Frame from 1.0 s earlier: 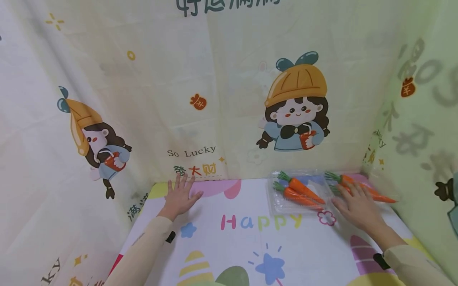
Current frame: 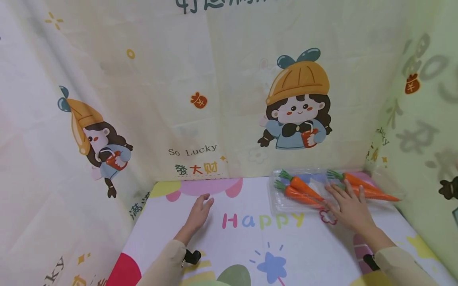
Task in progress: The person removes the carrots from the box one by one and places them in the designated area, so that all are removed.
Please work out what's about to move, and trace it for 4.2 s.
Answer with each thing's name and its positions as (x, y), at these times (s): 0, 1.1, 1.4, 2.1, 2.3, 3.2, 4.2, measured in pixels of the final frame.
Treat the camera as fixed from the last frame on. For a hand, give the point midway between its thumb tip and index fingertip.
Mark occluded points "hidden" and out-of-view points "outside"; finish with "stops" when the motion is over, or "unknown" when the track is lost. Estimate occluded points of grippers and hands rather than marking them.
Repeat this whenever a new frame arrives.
clear plastic clamshell box: (300, 192) (284, 198) (280, 200) (274, 205) (273, 207) (272, 214) (272, 214)
orange toy carrot: (302, 188) (287, 195) (283, 197) (277, 202) (276, 205) (275, 211) (274, 211)
orange toy carrot: (298, 195) (282, 202) (278, 205) (272, 209) (271, 213) (269, 219) (269, 219)
left hand: (210, 198) (237, 205) (239, 206) (240, 214) (239, 219) (240, 226) (242, 235)
right hand: (327, 195) (311, 208) (308, 211) (303, 216) (306, 217) (307, 218) (307, 221)

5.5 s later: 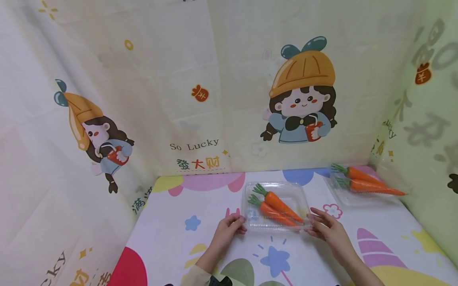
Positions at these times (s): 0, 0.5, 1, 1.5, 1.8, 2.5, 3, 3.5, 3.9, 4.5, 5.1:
clear plastic clamshell box: (276, 207) (276, 207) (276, 208) (275, 207) (275, 207) (276, 208) (275, 208) (274, 210) (274, 218) (274, 222) (274, 222)
orange toy carrot: (278, 205) (277, 204) (277, 204) (276, 203) (276, 204) (276, 205) (276, 205) (276, 205) (275, 213) (274, 217) (274, 217)
orange toy carrot: (273, 213) (272, 213) (272, 213) (271, 212) (271, 212) (271, 214) (271, 214) (271, 214) (271, 223) (270, 227) (270, 227)
left hand: (245, 222) (245, 223) (246, 224) (245, 223) (240, 217) (243, 207) (242, 194) (240, 188) (238, 188) (239, 193) (239, 197)
right hand: (313, 216) (313, 225) (315, 220) (311, 225) (310, 224) (312, 217) (307, 214) (307, 216) (308, 223) (308, 231) (308, 231)

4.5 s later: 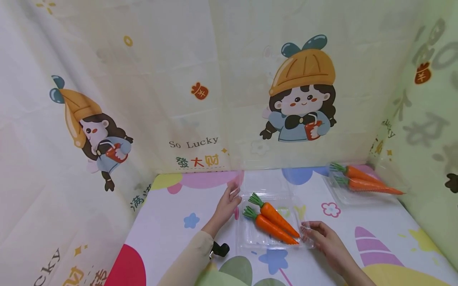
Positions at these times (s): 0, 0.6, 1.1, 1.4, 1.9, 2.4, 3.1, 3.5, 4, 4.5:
orange toy carrot: (273, 215) (273, 215) (273, 215) (273, 215) (273, 215) (273, 215) (272, 215) (273, 215) (275, 209) (279, 205)
left hand: (238, 191) (238, 195) (238, 203) (237, 206) (237, 212) stops
right hand: (306, 229) (307, 229) (308, 225) (310, 219) (292, 212) (278, 219) (276, 221) (276, 220) (279, 214) (282, 210)

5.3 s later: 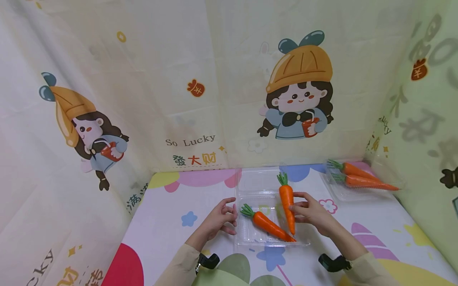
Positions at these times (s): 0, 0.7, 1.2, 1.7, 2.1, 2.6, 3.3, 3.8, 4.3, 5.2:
orange toy carrot: (288, 202) (299, 202) (308, 207) (316, 213) (318, 220) (319, 224) stops
right hand: (292, 203) (305, 204) (315, 208) (321, 214) (323, 220) (324, 225) (324, 225) (325, 223) (327, 218) (315, 205)

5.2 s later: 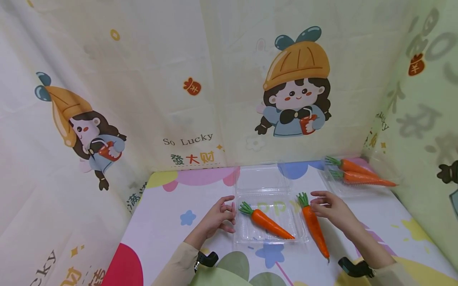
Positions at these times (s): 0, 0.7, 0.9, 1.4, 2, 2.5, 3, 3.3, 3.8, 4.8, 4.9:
orange toy carrot: (265, 221) (265, 221) (265, 221) (265, 221) (265, 221) (263, 220) (264, 220) (264, 220) (264, 220) (268, 209) (269, 208)
right hand: (313, 202) (288, 203) (282, 206) (273, 213) (269, 221) (266, 225) (266, 226) (265, 226) (265, 223) (268, 210) (269, 208)

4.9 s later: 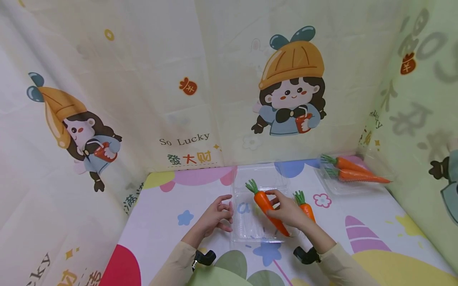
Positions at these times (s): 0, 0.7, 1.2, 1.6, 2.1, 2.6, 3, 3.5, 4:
orange toy carrot: (266, 207) (273, 199) (282, 201) (291, 202) (303, 203) (314, 207) (320, 211) (321, 217) (320, 218)
right hand: (266, 206) (272, 194) (281, 195) (291, 196) (305, 198) (316, 200) (321, 204) (322, 212) (324, 210)

